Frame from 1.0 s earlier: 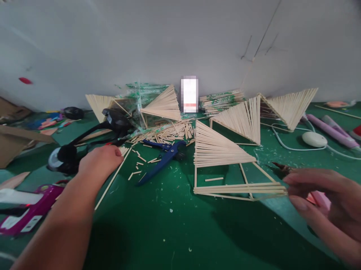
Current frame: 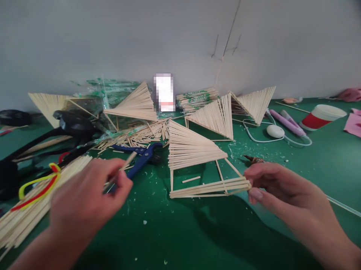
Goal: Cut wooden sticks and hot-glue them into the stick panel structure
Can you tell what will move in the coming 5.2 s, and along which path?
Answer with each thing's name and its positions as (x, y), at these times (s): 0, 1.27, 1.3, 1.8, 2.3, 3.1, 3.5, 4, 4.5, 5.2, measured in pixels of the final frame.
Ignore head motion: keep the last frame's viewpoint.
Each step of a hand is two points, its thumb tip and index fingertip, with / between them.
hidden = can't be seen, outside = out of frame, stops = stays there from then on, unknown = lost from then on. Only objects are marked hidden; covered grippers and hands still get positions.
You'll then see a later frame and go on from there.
single wooden stick: hidden (220, 188) (221, 188) (214, 175) (211, 160) (208, 144) (210, 143) (201, 155) (202, 173) (206, 184)
right hand: (248, 188)/(248, 176) (250, 195)/(249, 175) (250, 194)/(248, 175) (254, 193)/(252, 172) (298, 200)/(290, 169) (252, 157)/(251, 155) (255, 159)/(254, 158) (254, 166)/(252, 165) (250, 170)/(249, 171) (249, 177)/(240, 177)

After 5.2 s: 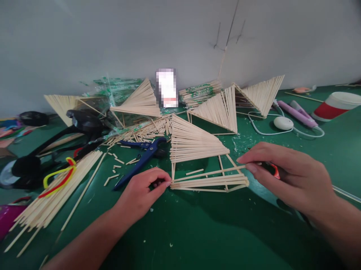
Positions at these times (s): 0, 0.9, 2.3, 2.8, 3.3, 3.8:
single wooden stick: (208, 174) (210, 175) (156, 212) (172, 193) (187, 207) (192, 215)
left hand: (170, 180)/(171, 185) (168, 181)/(172, 183) (154, 200)/(156, 193) (186, 193)/(193, 188) (181, 214)/(180, 213) (197, 215)/(190, 211)
right hand: (249, 166)/(240, 166) (251, 171)/(239, 166) (194, 218)/(179, 217) (200, 198)/(188, 197) (186, 211)/(181, 198) (191, 213)/(201, 261)

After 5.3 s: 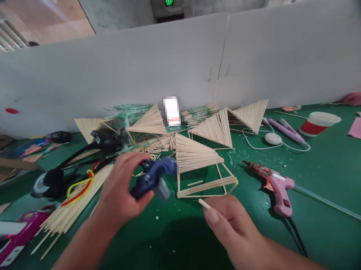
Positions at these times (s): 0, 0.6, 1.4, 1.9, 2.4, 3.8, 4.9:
blue cutting pliers: (152, 178) (190, 205) (189, 202) (186, 198) stops
single wooden stick: (206, 205) (197, 206) (197, 193) (193, 188) (192, 188) (198, 190) (198, 191)
left hand: (149, 181)/(150, 156) (171, 210)/(182, 177) (170, 211)/(178, 193) (168, 208)/(174, 198) (173, 209)/(180, 195) (174, 208)/(178, 189) (173, 208)/(177, 187)
right hand: (205, 207)/(225, 232) (197, 208)/(210, 232) (197, 196)/(215, 223) (199, 193)/(208, 228) (200, 199)/(207, 223) (204, 196)/(209, 213) (204, 199)/(209, 214)

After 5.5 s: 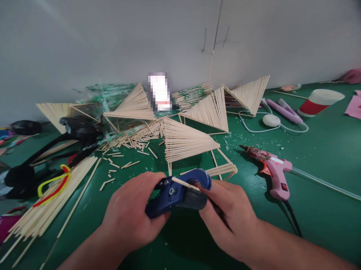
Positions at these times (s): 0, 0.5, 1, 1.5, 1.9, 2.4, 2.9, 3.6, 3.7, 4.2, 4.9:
left hand: (162, 201)/(166, 179) (161, 202)/(165, 179) (161, 204)/(164, 186) (160, 203)/(164, 190) (160, 204)/(166, 187) (162, 205)/(166, 194) (160, 204)/(164, 189) (161, 204)/(165, 194) (162, 204)/(166, 193) (162, 203)/(167, 192) (161, 197)/(168, 169)
right hand: (198, 196)/(197, 207) (198, 194)/(199, 209) (198, 193)/(202, 212) (192, 193)/(202, 216) (194, 196)/(201, 212) (195, 194)/(202, 210) (191, 194)/(197, 222) (196, 194)/(203, 210) (196, 192)/(201, 208) (199, 189)/(200, 203) (194, 192)/(189, 198)

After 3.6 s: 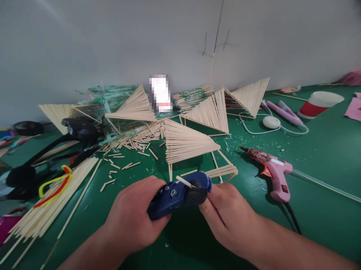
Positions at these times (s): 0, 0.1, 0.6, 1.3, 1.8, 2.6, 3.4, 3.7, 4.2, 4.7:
blue cutting pliers: (178, 195) (178, 195) (177, 194) (176, 189) (175, 190) (141, 160) (138, 164) stops
single wooden stick: (185, 182) (185, 181) (186, 181) (188, 186) (188, 192) (189, 201) (190, 197) (190, 195) (186, 210) (227, 208)
left hand: (162, 205)/(165, 196) (163, 205)/(166, 195) (162, 204)/(167, 193) (161, 199)/(168, 170) (162, 198)/(170, 165) (144, 166)/(131, 153) (171, 196)/(171, 194) (171, 194)/(169, 196) (117, 154)/(116, 150) (167, 204)/(175, 202)
right hand: (196, 195)/(204, 212) (197, 194)/(202, 210) (200, 191)/(200, 205) (195, 193)/(190, 199) (196, 199)/(190, 207) (188, 203)/(186, 210) (187, 198)/(186, 207) (187, 195)/(184, 201) (186, 213)/(179, 214) (248, 199)/(232, 195)

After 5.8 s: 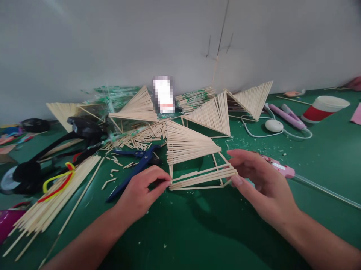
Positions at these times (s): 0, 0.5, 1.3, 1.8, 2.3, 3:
pink hot glue gun: (279, 169) (279, 169) (279, 169) (279, 169) (279, 169) (289, 169)
single wooden stick: (202, 173) (202, 180) (203, 180) (201, 180) (198, 176) (199, 174)
right hand: (230, 174)/(228, 154) (231, 186)/(227, 160) (240, 185)/(235, 173) (238, 188)/(235, 166) (271, 184)/(297, 198) (293, 162)/(276, 175)

